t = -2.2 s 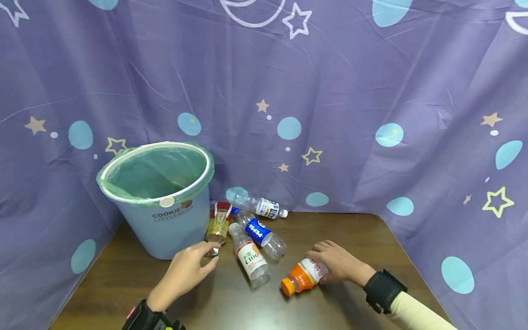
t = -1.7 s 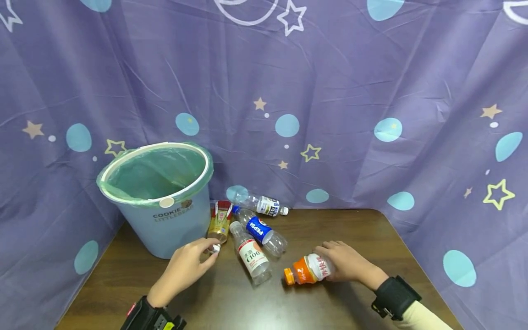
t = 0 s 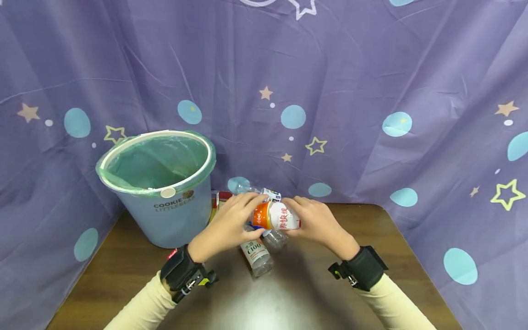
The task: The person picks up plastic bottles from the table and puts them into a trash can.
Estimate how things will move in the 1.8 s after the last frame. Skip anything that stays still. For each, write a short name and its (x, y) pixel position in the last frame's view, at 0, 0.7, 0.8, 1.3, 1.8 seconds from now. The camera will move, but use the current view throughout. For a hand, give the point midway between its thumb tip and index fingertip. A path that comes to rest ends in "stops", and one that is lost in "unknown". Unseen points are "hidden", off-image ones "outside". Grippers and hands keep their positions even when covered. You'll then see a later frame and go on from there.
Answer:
white and orange drink bottle: (273, 216) (268, 225) (267, 226) (264, 229) (259, 229)
left hand: (270, 215) (274, 223) (276, 224) (271, 233) (262, 233)
right hand: (289, 218) (276, 225) (276, 227) (277, 231) (291, 230)

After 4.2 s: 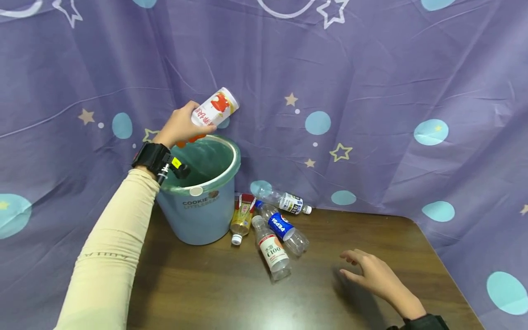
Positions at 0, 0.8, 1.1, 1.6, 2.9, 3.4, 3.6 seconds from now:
white and orange drink bottle: (206, 115) (199, 142) (199, 145) (199, 155) (200, 172) stops
left hand: (211, 121) (203, 146) (203, 152) (201, 168) (197, 172) (200, 164) (206, 157)

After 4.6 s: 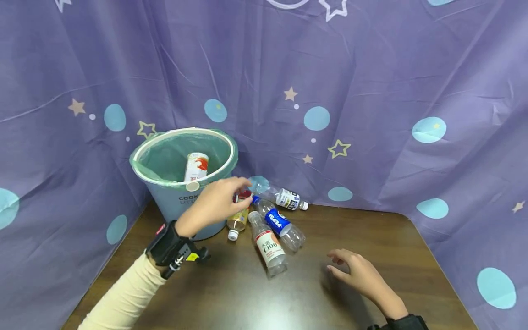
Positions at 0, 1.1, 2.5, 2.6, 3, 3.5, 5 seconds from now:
red and yellow labeled tea bottle: (238, 217) (243, 200) (248, 195) (248, 194) (249, 191) (254, 193) (265, 193)
left hand: (256, 194) (250, 210) (248, 195) (249, 196) (250, 195) (257, 195) (277, 196)

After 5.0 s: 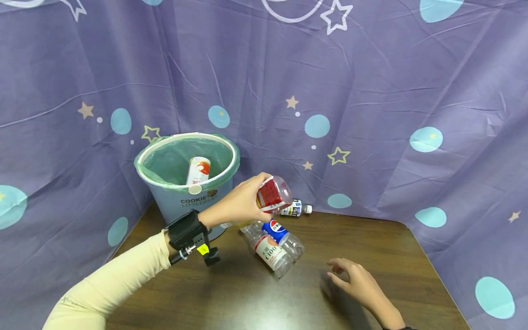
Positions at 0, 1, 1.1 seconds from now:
red and yellow labeled tea bottle: (266, 197) (213, 112) (207, 110)
left hand: (278, 200) (228, 100) (221, 97)

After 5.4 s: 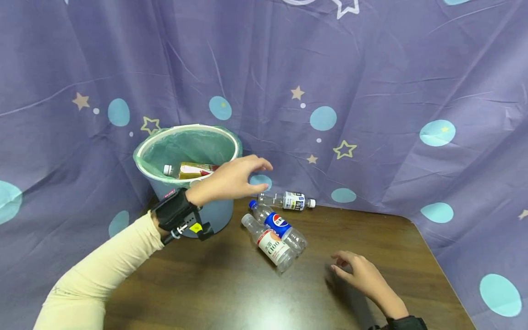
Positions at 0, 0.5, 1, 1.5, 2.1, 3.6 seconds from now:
clear bottle with white C100 label: (270, 244) (270, 244) (269, 243) (268, 247) (266, 254) (273, 183)
left hand: (273, 179) (275, 227) (272, 244) (275, 252) (275, 260) (287, 189)
right hand: (337, 265) (337, 250) (337, 249) (336, 251) (333, 255) (329, 261)

